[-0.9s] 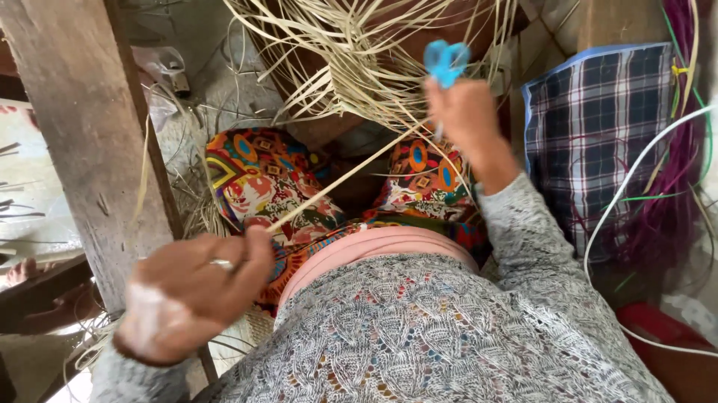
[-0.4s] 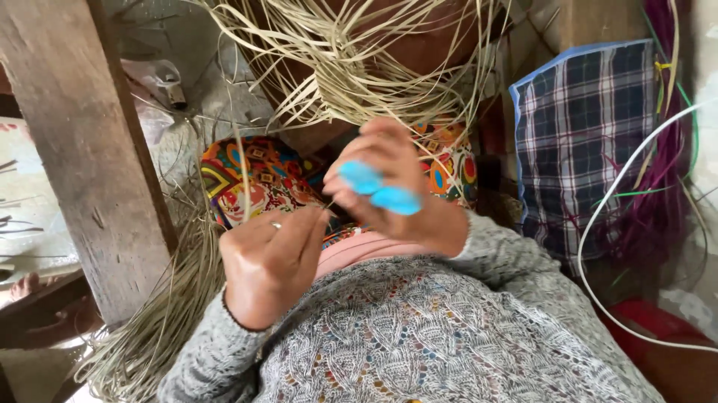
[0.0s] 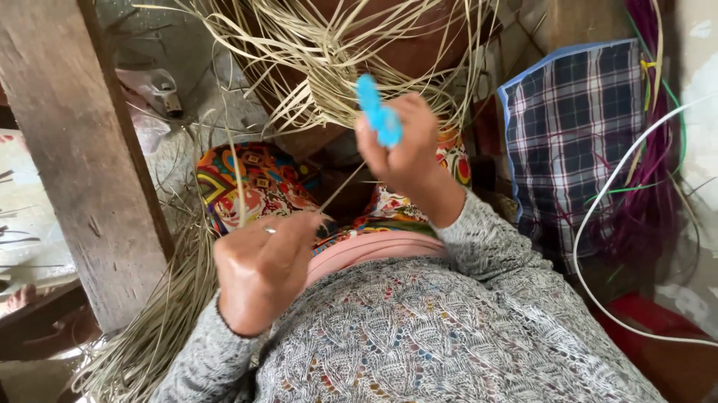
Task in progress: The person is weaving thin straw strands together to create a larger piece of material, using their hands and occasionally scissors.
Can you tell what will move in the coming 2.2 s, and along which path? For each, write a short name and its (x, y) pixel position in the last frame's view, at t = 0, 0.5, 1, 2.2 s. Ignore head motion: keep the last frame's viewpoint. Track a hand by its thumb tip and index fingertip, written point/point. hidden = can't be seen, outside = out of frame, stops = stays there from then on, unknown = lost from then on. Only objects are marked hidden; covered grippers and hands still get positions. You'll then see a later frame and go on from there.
blue-handled scissors: (379, 116) (408, 85) (350, 162) (351, 145)
thin straw strand: (325, 205) (192, 190) (268, 188) (245, 223)
left hand: (304, 218)/(313, 224) (251, 177)/(232, 154) (337, 191)/(335, 192) (327, 214)/(336, 213)
right hand: (363, 125)/(374, 138) (395, 94)/(406, 124) (332, 167)/(359, 181) (344, 170)/(355, 197)

